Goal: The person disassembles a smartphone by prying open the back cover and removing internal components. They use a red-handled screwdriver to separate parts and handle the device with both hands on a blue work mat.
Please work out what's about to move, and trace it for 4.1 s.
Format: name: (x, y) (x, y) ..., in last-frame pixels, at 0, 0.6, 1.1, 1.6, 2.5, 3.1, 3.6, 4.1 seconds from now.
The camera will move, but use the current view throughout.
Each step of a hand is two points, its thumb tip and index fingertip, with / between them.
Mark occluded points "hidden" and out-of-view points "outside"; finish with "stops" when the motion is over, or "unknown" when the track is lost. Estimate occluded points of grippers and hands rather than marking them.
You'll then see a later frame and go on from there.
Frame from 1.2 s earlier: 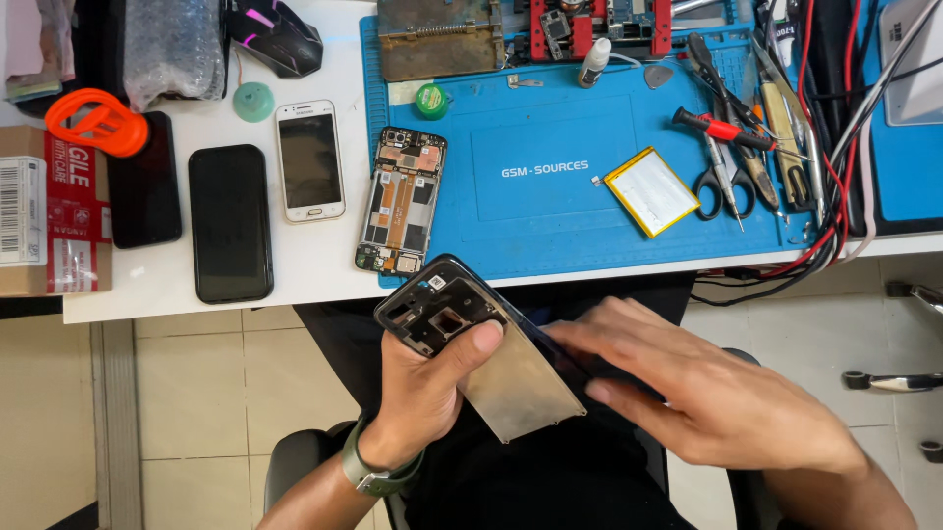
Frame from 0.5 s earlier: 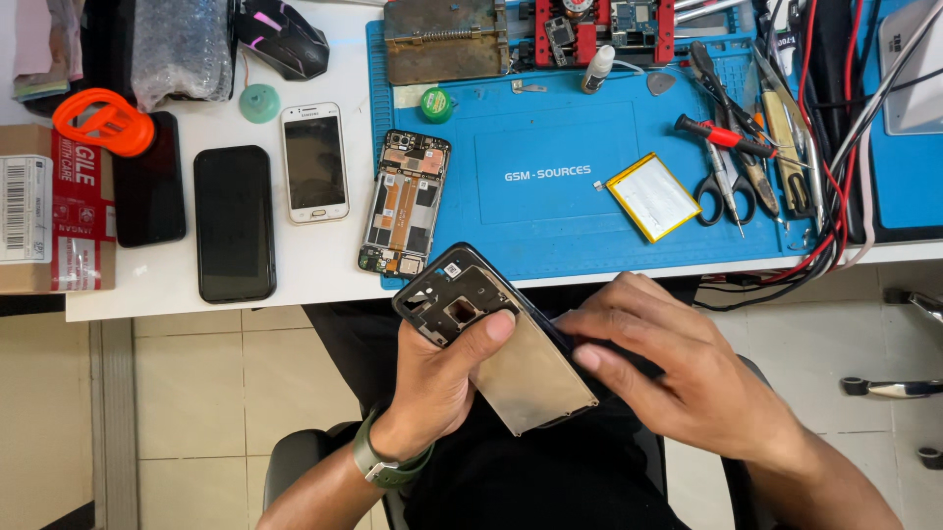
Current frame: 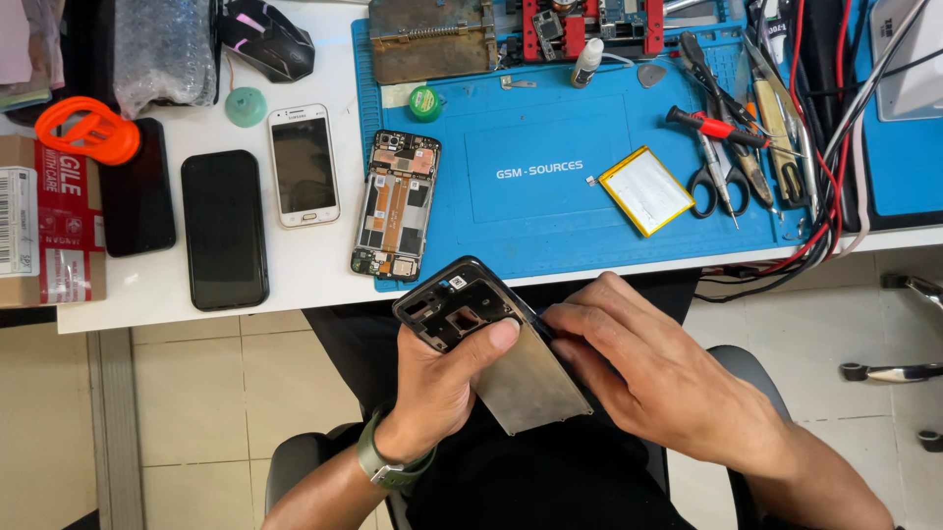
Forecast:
phone back cover with metal inner plate: (492, 344) (513, 345) (512, 356) (497, 359) (421, 367) (421, 361) (417, 372) (421, 375)
left hand: (512, 330)/(500, 326) (531, 337)/(524, 331) (530, 352)/(526, 342) (521, 354)/(518, 349) (432, 348)/(449, 331) (425, 334)/(438, 316) (422, 344)/(444, 322) (423, 343)/(444, 322)
right hand: (563, 356)/(546, 326) (576, 359)/(577, 343) (578, 365)/(579, 363) (550, 359)/(559, 351) (500, 378)/(464, 343) (501, 380)/(451, 328) (476, 376)/(463, 347) (487, 378)/(464, 344)

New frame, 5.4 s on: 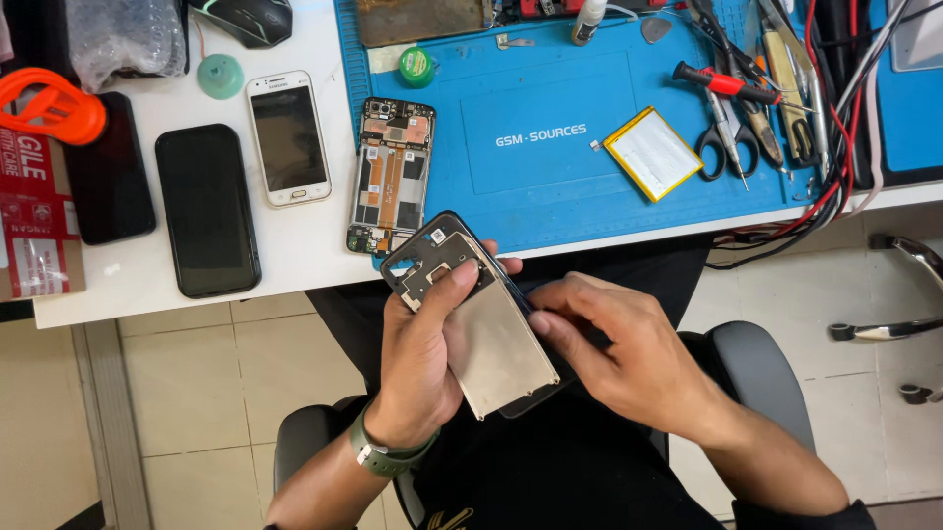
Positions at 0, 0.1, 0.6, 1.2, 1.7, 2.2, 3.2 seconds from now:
left hand: (469, 274)/(488, 257) (464, 268)/(479, 251) (458, 276)/(464, 252) (471, 285)/(490, 269) (475, 296)/(489, 275) (481, 291)/(492, 269) (472, 287)/(485, 266)
right hand: (541, 329)/(530, 317) (557, 348)/(523, 304) (573, 338)/(568, 311) (553, 350)/(524, 324) (545, 336)/(538, 332) (578, 352)/(532, 310) (564, 340)/(561, 315)

